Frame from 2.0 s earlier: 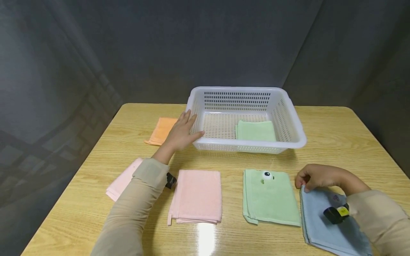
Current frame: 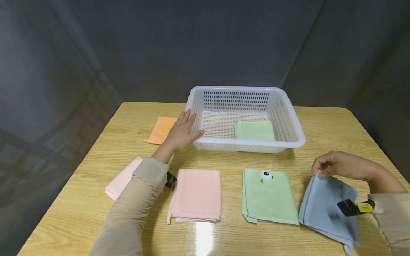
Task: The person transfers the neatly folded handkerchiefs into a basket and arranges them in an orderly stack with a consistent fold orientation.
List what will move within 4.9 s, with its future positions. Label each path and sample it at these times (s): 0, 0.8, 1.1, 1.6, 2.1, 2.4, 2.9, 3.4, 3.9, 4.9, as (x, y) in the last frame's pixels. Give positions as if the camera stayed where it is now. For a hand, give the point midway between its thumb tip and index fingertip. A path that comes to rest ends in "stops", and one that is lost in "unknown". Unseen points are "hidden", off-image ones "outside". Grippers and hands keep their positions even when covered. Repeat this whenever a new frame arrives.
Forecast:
folded blue handkerchief: (329, 208) (317, 195) (315, 191) (312, 186) (308, 179) (307, 177) (309, 173) (308, 169) (305, 163) (298, 154)
right hand: (322, 177) (321, 166) (321, 162) (322, 159) (321, 153) (322, 151) (325, 147) (326, 144) (327, 139) (324, 132)

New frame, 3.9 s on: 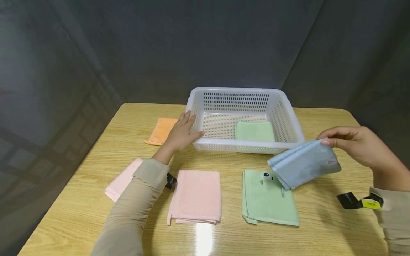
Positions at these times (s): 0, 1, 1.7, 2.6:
folded blue handkerchief: (304, 164) (298, 154) (294, 149) (291, 137)
right hand: (327, 140) (323, 133) (322, 127) (325, 112)

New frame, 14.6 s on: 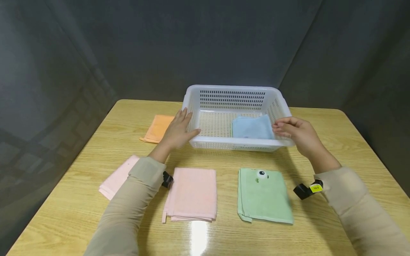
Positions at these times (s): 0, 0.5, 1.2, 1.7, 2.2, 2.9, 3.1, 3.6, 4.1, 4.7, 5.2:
right hand: (280, 123) (277, 132) (271, 148) (267, 155) (260, 163) (254, 168) (254, 172) (255, 175) (259, 175) (262, 174) (263, 168)

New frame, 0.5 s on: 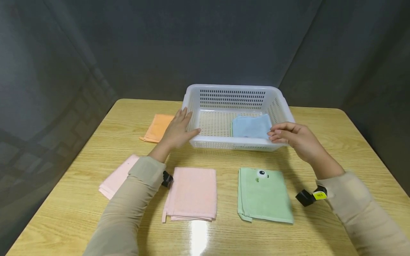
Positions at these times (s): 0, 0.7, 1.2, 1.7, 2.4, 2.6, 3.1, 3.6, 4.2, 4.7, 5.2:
green handkerchief with cartoon eye: (265, 196) (265, 196) (265, 196) (265, 196) (265, 196) (265, 196) (264, 195) (264, 195) (266, 195) (264, 189) (263, 183)
right hand: (277, 132) (271, 148) (267, 155) (260, 162) (254, 168) (254, 171) (255, 174) (259, 175) (262, 174) (263, 168) (267, 163)

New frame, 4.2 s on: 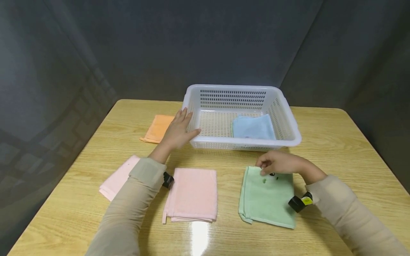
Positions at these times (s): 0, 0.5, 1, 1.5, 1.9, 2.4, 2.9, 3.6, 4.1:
green handkerchief with cartoon eye: (267, 196) (266, 190) (264, 184) (264, 181) (262, 174) (260, 166) (260, 161) (264, 153) hidden
right hand: (263, 175) (265, 168) (268, 164) (271, 161) (272, 156) (272, 150) (275, 146) (282, 137) unknown

